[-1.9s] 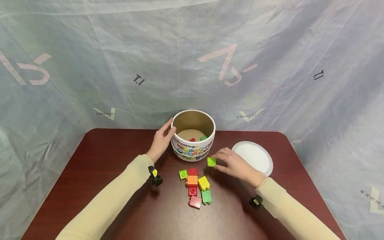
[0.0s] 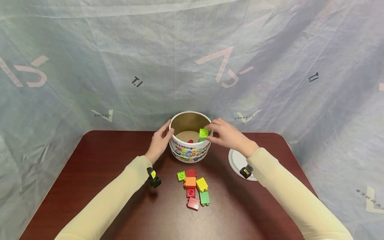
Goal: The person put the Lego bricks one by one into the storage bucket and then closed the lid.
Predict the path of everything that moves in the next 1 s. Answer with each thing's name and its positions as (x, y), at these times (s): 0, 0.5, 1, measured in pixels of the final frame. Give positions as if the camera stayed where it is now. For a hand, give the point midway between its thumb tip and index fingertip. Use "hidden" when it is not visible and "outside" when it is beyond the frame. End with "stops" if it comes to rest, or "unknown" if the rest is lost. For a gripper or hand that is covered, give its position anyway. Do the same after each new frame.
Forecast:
right hand: (206, 135) (205, 131) (203, 128)

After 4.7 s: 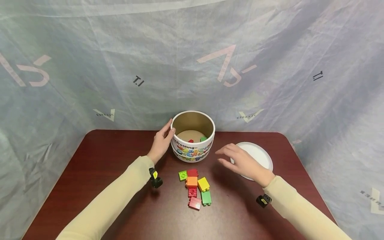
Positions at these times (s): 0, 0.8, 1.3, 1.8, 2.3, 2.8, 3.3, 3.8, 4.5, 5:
yellow Lego brick: (203, 184) (203, 184) (203, 184) (203, 185) (203, 185) (206, 184) (209, 178) (208, 167) (204, 141) (203, 133)
right hand: (218, 159) (212, 181) (207, 186) (205, 186) (204, 186) (207, 184) (212, 178) (210, 168) (207, 143) (205, 135)

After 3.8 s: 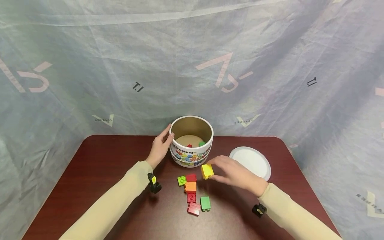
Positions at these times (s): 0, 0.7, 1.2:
yellow Lego brick: (207, 171) (203, 146) (202, 137)
right hand: (209, 172) (206, 147) (204, 139)

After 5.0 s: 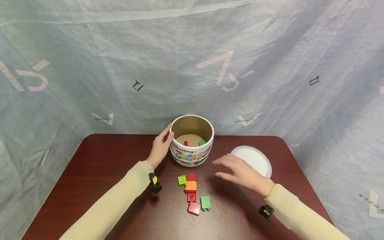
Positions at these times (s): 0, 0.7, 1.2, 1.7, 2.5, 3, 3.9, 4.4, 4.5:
green Lego brick: (205, 203) (205, 203) (205, 203) (205, 203) (205, 203) (204, 202) (208, 195) (210, 181) (210, 178)
right hand: (214, 170) (215, 184) (213, 193) (211, 198) (208, 203) (206, 203) (210, 197) (211, 183) (211, 180)

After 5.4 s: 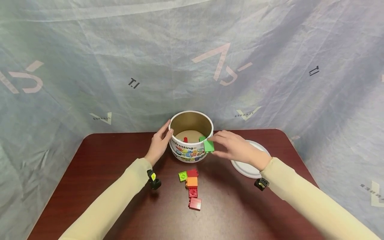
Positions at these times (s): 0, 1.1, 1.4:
green Lego brick: (209, 146) (202, 129) (200, 127)
right hand: (211, 148) (204, 131) (202, 129)

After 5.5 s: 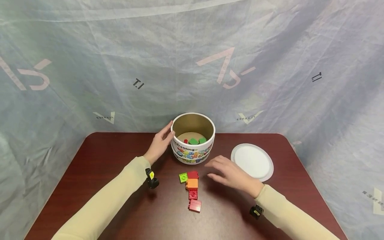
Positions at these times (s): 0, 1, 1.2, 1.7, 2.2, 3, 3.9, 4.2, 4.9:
red Lego brick: (195, 206) (195, 206) (195, 206) (195, 205) (195, 206) (199, 203) (204, 197) (204, 190) (204, 159)
right hand: (208, 172) (203, 200) (201, 204) (197, 207) (197, 208) (201, 206) (207, 197) (208, 190) (207, 160)

